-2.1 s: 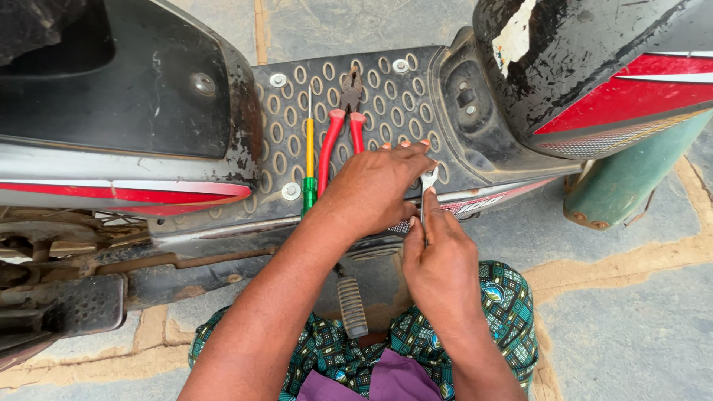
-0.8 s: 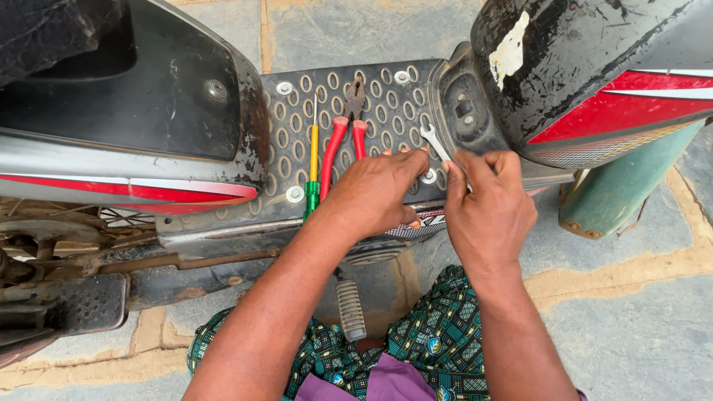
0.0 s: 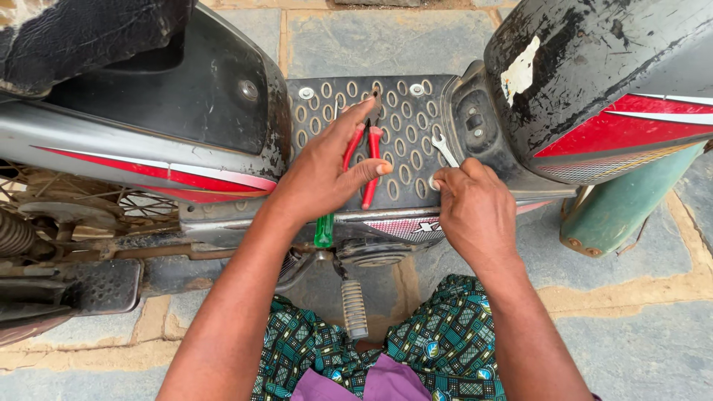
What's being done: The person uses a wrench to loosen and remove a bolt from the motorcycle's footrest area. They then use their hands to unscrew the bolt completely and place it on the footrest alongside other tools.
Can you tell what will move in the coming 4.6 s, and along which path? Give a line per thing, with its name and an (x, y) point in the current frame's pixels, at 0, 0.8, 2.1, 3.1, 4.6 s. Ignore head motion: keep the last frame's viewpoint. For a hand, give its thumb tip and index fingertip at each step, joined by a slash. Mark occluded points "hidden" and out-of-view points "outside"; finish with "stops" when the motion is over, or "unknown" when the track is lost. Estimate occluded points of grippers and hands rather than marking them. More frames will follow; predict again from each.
green and yellow screwdriver: (324, 226) (324, 226) (324, 226) (324, 226) (324, 198)
left hand: (388, 172)/(368, 101) (352, 132)/(331, 89) (354, 144)/(336, 92) (363, 146)/(337, 93) (323, 138)/(334, 91)
right hand: (442, 186)/(439, 180) (434, 181)/(438, 169) (436, 178)/(432, 166) (433, 180)/(438, 162) (444, 189)/(432, 155)

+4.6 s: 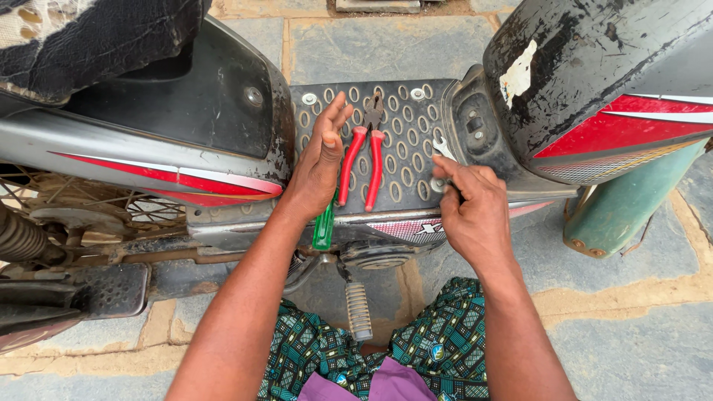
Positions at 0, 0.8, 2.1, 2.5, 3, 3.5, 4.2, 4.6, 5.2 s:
silver open-end wrench: (448, 155) (448, 155) (448, 155) (448, 155) (448, 155) (448, 155) (448, 155) (448, 155) (454, 173)
green and yellow screwdriver: (329, 200) (353, 146) (377, 159) (375, 159) (379, 164) stops
red-handled pliers: (369, 139) (372, 135) (404, 126) stops
left hand: (328, 142)/(338, 95) (415, 191)/(367, 138) (402, 148)/(369, 117) (408, 154)/(371, 120) (412, 162)/(388, 117) stops
right hand: (447, 191)/(435, 157) (440, 185)/(437, 166) (434, 182)/(440, 155) (431, 185)/(444, 156) (434, 183)/(444, 157) (433, 185)/(444, 158) (444, 183)/(440, 156) (442, 184)/(442, 158) (461, 193)/(466, 172)

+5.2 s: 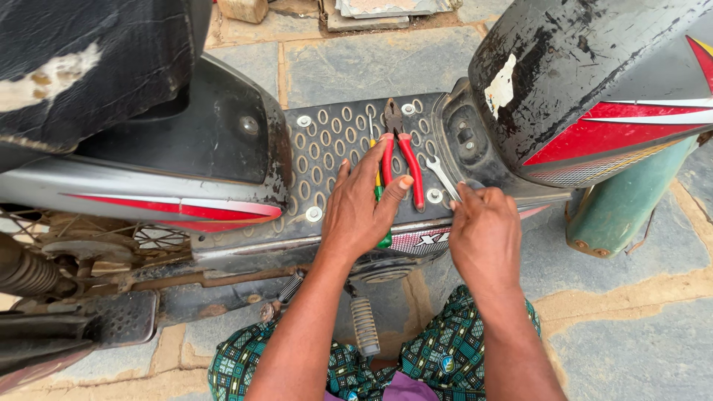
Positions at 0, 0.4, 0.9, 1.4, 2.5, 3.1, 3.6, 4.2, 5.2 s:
silver open-end wrench: (448, 184) (451, 194) (454, 215) (337, 257) (319, 246) (378, 224) (325, 246) (315, 237) (329, 226)
left hand: (409, 178)/(382, 136) (362, 191)/(353, 155) (297, 270)/(294, 240) (279, 242)/(293, 211) (285, 243)/(303, 205) (288, 241)/(302, 200) (286, 241)/(302, 201) (286, 244)/(307, 207) (313, 244)/(307, 203)
right hand: (456, 203)/(460, 182) (453, 224)/(463, 197) (466, 238)/(466, 221) (360, 294)/(350, 264) (329, 282)/(326, 256) (388, 253)/(388, 226) (338, 282)/(334, 253) (314, 281)/(317, 247) (361, 258)/(337, 227)

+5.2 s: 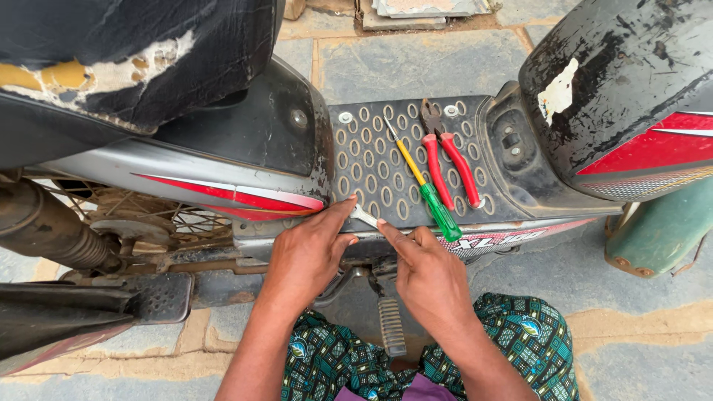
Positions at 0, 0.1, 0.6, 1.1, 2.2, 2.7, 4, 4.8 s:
silver open-end wrench: (371, 221) (372, 220) (359, 238) (360, 233) (350, 255) (383, 220) (353, 235) (356, 233)
left hand: (355, 237)/(352, 197) (354, 237)/(353, 196) (350, 245)/(354, 194) (349, 247)/(354, 193) (333, 243)/(356, 205) (340, 247)/(354, 201) (333, 245)/(355, 206) (321, 242)/(352, 202)
right hand: (401, 254)/(379, 222) (401, 253)/(382, 221) (363, 280)/(366, 250) (368, 273)/(366, 241) (335, 282)/(343, 238) (415, 248)/(391, 220) (346, 272)/(351, 240) (359, 270)/(355, 238)

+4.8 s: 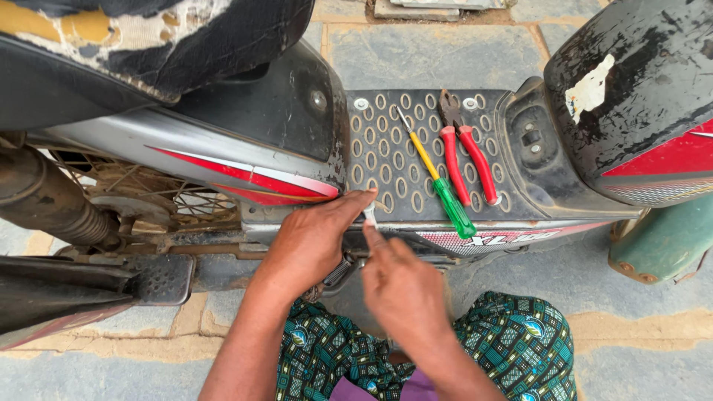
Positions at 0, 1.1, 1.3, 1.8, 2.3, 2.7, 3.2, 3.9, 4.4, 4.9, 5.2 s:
silver open-end wrench: (371, 221) (372, 223) (370, 222) (365, 213) (390, 217) (376, 224) (374, 236) (402, 204) (398, 172) (398, 160) (398, 160)
left hand: (335, 228)/(368, 189) (348, 225)/(366, 184) (346, 225)/(366, 185) (347, 229)/(367, 184) (342, 222)/(366, 186) (347, 223)/(364, 188) (348, 224)/(365, 188) (343, 222)/(366, 182) (349, 223)/(363, 187) (347, 215)/(356, 191) (347, 207)/(349, 186)
right hand: (373, 259)/(369, 226) (375, 260)/(373, 231) (365, 260)/(367, 231) (363, 255)/(362, 219) (409, 241)/(392, 216) (386, 258)/(380, 229) (366, 254)/(368, 222) (425, 237)/(411, 204) (396, 196)/(405, 173) (376, 196)/(378, 186) (369, 195)/(373, 188)

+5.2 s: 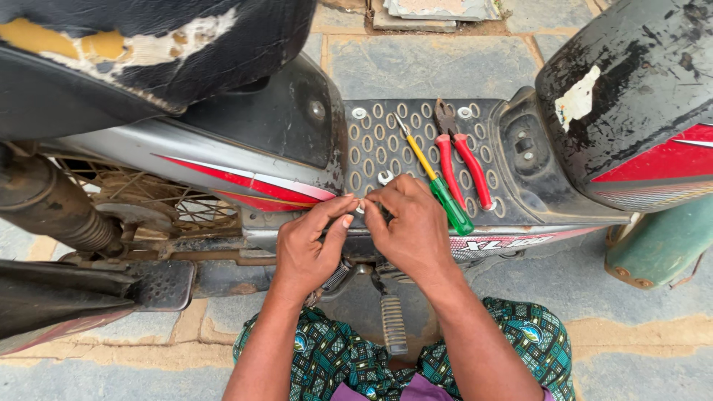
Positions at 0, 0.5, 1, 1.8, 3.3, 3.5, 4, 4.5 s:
right hand: (367, 205)/(371, 199) (387, 193)/(387, 188) (360, 206)/(368, 202) (360, 209)/(367, 201) (374, 191)/(374, 172) (358, 207)/(365, 205) (373, 212)/(357, 197) (378, 213)/(359, 195)

